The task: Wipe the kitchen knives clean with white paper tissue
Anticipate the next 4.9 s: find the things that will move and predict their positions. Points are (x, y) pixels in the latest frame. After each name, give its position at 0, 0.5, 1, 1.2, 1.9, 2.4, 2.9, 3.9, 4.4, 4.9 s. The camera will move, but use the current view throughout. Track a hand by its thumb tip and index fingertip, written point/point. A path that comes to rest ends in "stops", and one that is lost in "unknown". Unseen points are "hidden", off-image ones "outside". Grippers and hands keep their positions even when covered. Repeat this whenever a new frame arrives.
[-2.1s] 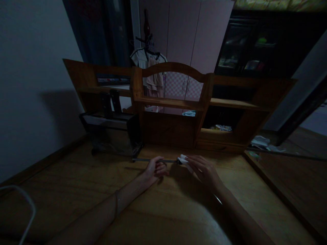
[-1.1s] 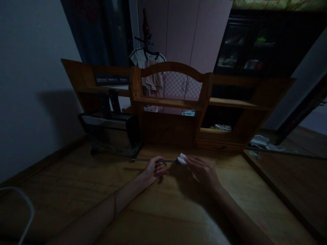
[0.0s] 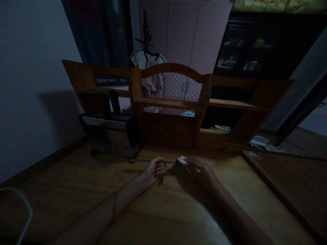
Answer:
white paper tissue: (182, 161) (183, 162) (185, 170) stops
right hand: (190, 167)/(184, 160) (191, 168)/(185, 162) (187, 168)/(185, 169) (188, 168)/(185, 170) (187, 168)/(186, 174) (187, 169)/(185, 172) (186, 172)/(184, 171) stops

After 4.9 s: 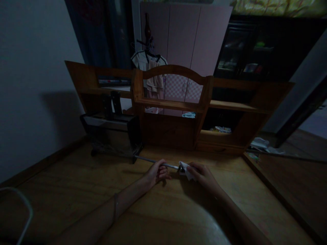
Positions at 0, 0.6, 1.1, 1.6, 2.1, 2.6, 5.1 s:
white paper tissue: (187, 170) (186, 170) (187, 169) (187, 170) (188, 170) (189, 168) (175, 170)
left hand: (167, 160)/(160, 169) (167, 160)/(160, 169) (166, 160)/(160, 168) (166, 161)/(160, 168) (167, 161)/(160, 168) (167, 161)/(160, 169) (173, 165)/(170, 172)
right hand: (190, 167)/(186, 170) (187, 170)/(186, 172) (187, 171)/(185, 170) (187, 171)/(186, 171) (187, 172)/(186, 171) (191, 166)/(189, 170) (182, 174)/(178, 173)

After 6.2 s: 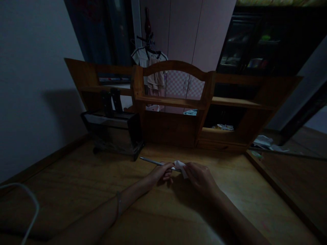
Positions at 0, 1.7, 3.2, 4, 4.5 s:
steel sharpening rod with black handle: (173, 168) (173, 169) (176, 170) (178, 172) (178, 175)
white paper tissue: (180, 167) (183, 170) (183, 169) (191, 157) (187, 167)
right hand: (186, 169)/(185, 172) (188, 171)/(183, 173) (188, 164)/(187, 171) (197, 160)/(195, 163) (193, 162)/(192, 170)

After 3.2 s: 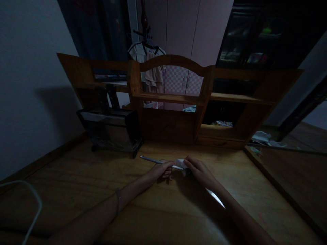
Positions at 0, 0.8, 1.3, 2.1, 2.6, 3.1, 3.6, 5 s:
steel sharpening rod with black handle: (174, 167) (176, 168) (176, 171) (176, 170) (174, 167) (177, 171) stops
white paper tissue: (181, 165) (190, 154) (185, 164) (184, 163) (194, 156) (192, 157) (183, 165) (183, 165)
left hand: (176, 161)/(171, 169) (176, 164)/(171, 170) (176, 164)/(171, 170) (176, 162)/(171, 170) (174, 157)/(167, 166) (180, 168)/(172, 173) (181, 169)/(174, 175) (180, 166)/(177, 176)
right hand: (186, 161)/(185, 167) (196, 156)/(194, 159) (191, 158)/(190, 166) (189, 160)/(188, 165) (200, 152)/(195, 154) (198, 153)/(194, 157) (188, 161)/(186, 166) (189, 161)/(187, 165)

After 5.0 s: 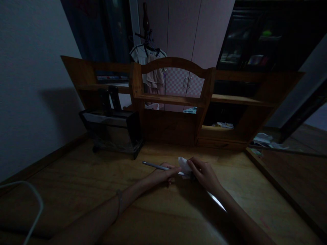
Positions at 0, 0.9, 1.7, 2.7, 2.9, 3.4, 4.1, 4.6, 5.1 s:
white paper tissue: (184, 167) (186, 165) (185, 168) (184, 173) (184, 173) (184, 175) (185, 171) (189, 166) (186, 169)
right hand: (190, 162)/(188, 167) (192, 161)/(191, 166) (190, 163)/(188, 168) (187, 167)/(185, 172) (186, 168)/(185, 172) (185, 169)/(185, 174) (190, 165)/(188, 171) (195, 160)/(194, 167) (191, 163)/(190, 169)

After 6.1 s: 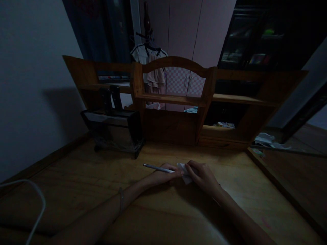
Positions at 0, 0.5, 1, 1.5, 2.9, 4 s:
white paper tissue: (184, 173) (185, 173) (185, 173) (185, 174) (188, 168) (190, 165)
right hand: (188, 166)/(187, 171) (188, 167)/(186, 171) (188, 167)/(187, 171) (188, 169)/(187, 172) (193, 161)/(193, 169) (196, 156)/(194, 161)

